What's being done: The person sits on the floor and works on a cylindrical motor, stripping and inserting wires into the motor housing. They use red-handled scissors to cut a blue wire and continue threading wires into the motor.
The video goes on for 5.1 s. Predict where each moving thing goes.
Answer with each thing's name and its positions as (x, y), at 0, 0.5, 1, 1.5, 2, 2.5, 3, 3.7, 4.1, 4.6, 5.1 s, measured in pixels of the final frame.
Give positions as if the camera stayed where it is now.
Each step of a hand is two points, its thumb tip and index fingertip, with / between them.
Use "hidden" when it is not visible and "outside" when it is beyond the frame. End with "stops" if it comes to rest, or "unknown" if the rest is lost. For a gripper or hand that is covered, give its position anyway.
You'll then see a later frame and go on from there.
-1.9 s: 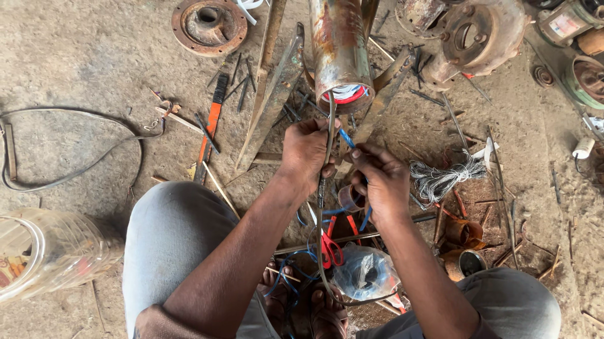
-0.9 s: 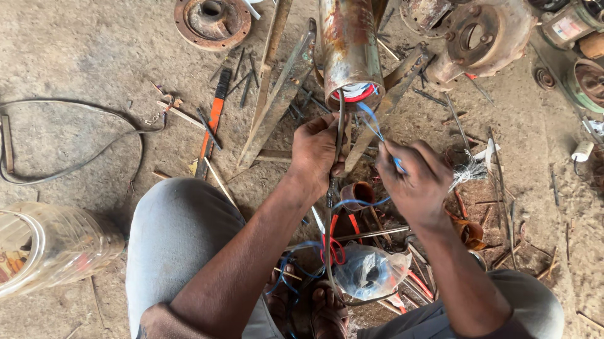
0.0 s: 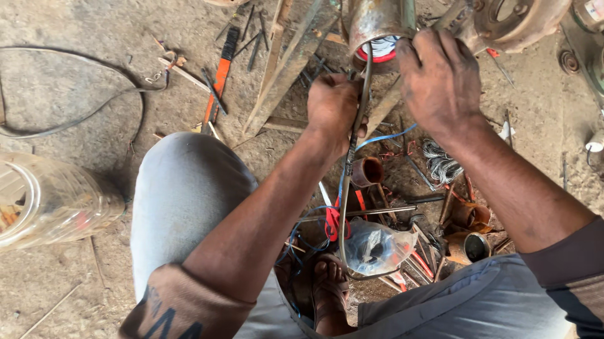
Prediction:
blue plastic ribbon: (387, 137) (392, 144) (393, 77) (391, 116) (397, 122) (407, 117) (399, 67) (381, 143) (385, 141) (392, 135) (387, 132)
left hand: (358, 81)/(350, 84) (363, 89)/(368, 100) (363, 83)/(369, 93) (360, 93)/(367, 93) (356, 98)/(361, 99) (378, 96)/(374, 97) (376, 84)/(374, 88) (371, 92)/(368, 91) (369, 96)/(367, 96) (371, 95)/(370, 93) (370, 97)/(366, 98)
right hand: (411, 58)/(408, 43) (414, 64)/(411, 51) (392, 102)/(394, 100) (397, 134)/(400, 135) (401, 143)/(404, 147) (409, 140)/(411, 141) (401, 86)/(405, 78) (398, 65)/(398, 47) (400, 64)/(406, 51) (404, 57)/(411, 46) (401, 58)/(403, 54)

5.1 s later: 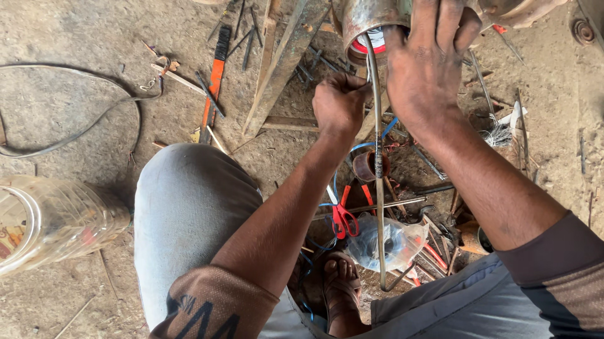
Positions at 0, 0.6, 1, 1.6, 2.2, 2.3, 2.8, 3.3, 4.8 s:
thin white string loop: (368, 70) (368, 66) (368, 68) (366, 66) (366, 62) (365, 61) (367, 63) (367, 57) (363, 60)
left hand: (369, 90)/(365, 92) (371, 87)/(367, 86) (371, 83)/(371, 72) (371, 81)/(370, 72) (374, 76)/(370, 72) (373, 76)/(369, 74) (374, 79)/(370, 77) (373, 69)/(370, 66) (370, 77)/(368, 74)
right hand: (400, 47)/(401, 42) (393, 47)/(397, 52) (393, 42)/(400, 45) (397, 32)/(418, 11) (402, 38)/(409, 24) (405, 42)/(407, 28) (403, 37)/(410, 6) (396, 29)/(418, 21) (389, 26)/(405, 12)

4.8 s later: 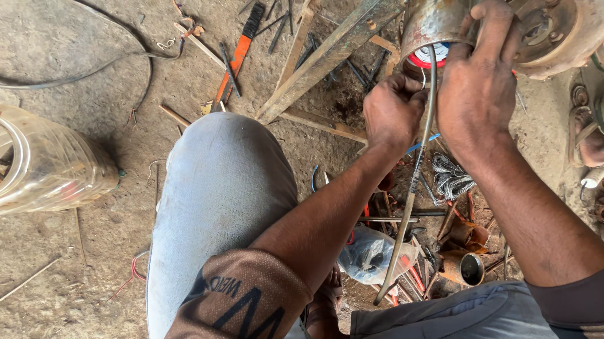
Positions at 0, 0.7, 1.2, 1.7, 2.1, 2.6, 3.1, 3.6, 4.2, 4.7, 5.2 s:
blue plastic ribbon: (430, 139) (436, 135) (439, 137) (482, 121) (508, 153) (489, 155) (489, 198) (494, 143) (497, 128) (500, 127) (462, 174)
left hand: (422, 97)/(420, 93) (423, 106)/(421, 107) (426, 99)/(422, 97) (422, 69)/(411, 68) (514, 130)/(517, 110) (496, 131)/(500, 135) (510, 155)/(511, 149) (493, 119)/(490, 120) (497, 94)/(493, 91) (500, 92)/(500, 97) (504, 132)/(499, 124)
right hand: (458, 53)/(479, 45) (456, 69)/(461, 45) (459, 68)/(462, 57) (491, 136)/(490, 127) (506, 182)/(506, 170) (525, 191)/(566, 161) (507, 170)/(515, 155) (495, 167)/(492, 164) (507, 158)/(499, 155) (488, 152)/(494, 136) (484, 153)/(494, 136)

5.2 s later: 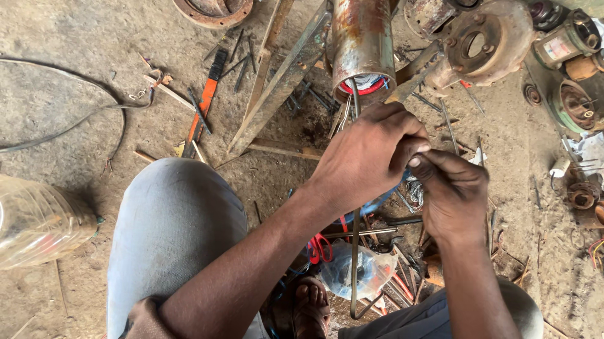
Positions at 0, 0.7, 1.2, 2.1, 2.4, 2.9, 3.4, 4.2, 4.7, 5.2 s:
blue plastic ribbon: (396, 186) (413, 148) (419, 147) (411, 136) (407, 136) (419, 137) (417, 139) (410, 160) (407, 162) (398, 154)
left hand: (419, 146)/(413, 140) (408, 123)/(409, 122) (404, 126)/(407, 121) (392, 108)/(383, 110) (381, 110)/(380, 116) (382, 95)/(380, 100) (404, 117)/(405, 108) (401, 158)/(414, 144) (398, 154)/(411, 144) (385, 143)/(402, 132)
right hand: (416, 165)/(420, 148) (417, 172)/(417, 162) (448, 159)/(412, 160) (429, 165)/(431, 157) (427, 165)/(437, 154) (436, 159)/(439, 158) (433, 165)/(436, 155) (415, 173)/(422, 161) (408, 171)/(408, 165) (401, 176)/(399, 171)

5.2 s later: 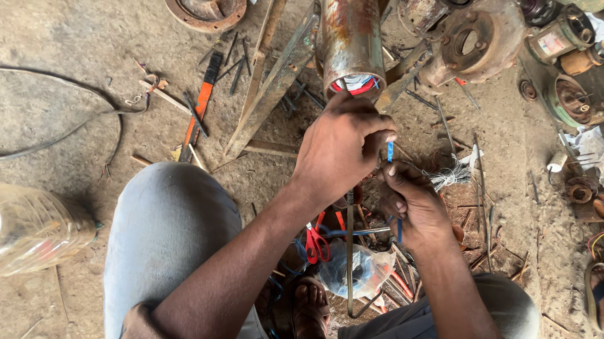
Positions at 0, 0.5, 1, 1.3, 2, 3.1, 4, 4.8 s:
blue plastic ribbon: (390, 153) (389, 141) (385, 143) (378, 139) (391, 120) (363, 161) (376, 157) (378, 156)
left hand: (376, 142)/(392, 131) (378, 120)/(377, 109) (375, 121)/(375, 111) (355, 119)/(355, 114) (338, 122)/(335, 126) (347, 113)/(345, 111) (349, 112)/(345, 107) (354, 118)/(351, 114)
right hand: (394, 175)/(392, 170) (402, 167)/(400, 170) (396, 171)/(391, 161) (399, 165)/(400, 160) (407, 138)/(410, 135) (378, 96)/(382, 93) (384, 84)/(392, 76) (383, 89)/(389, 78)

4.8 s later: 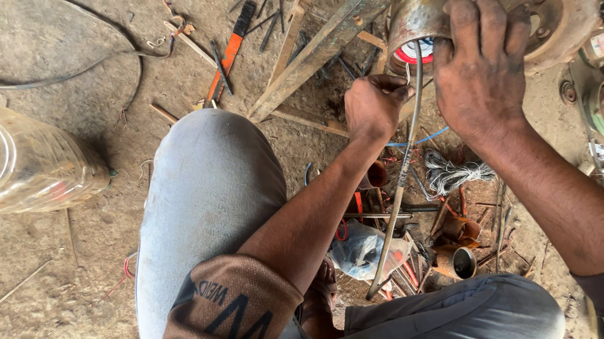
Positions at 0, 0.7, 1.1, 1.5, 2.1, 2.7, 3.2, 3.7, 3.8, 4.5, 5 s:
blue plastic ribbon: (429, 137) (431, 136) (431, 140) (433, 139) (437, 142) (411, 98) (376, 135) (373, 135) (375, 139) (360, 137) (390, 94)
thin white string loop: (408, 74) (413, 77) (414, 74) (413, 72) (414, 74) (384, 129) (340, 44) hidden hidden hidden hidden
left hand: (408, 92)/(404, 88) (409, 97)/(410, 91) (415, 111)/(421, 106) (407, 102)/(414, 98) (409, 104)/(411, 100) (385, 159)/(379, 142) (335, 95)/(335, 99) (373, 233)/(365, 232) (371, 233)/(362, 233) (346, 102)/(344, 107) (376, 92)/(371, 89)
right hand: (454, 62)/(463, 49) (453, 54)/(462, 42) (453, 62)/(454, 62) (450, 60)/(451, 59) (443, 75)/(450, 65) (499, 132)/(505, 126) (400, 81)/(414, 69) (391, 78)/(406, 79) (395, 76)/(410, 76) (395, 83)/(408, 83) (420, 113)/(444, 98)

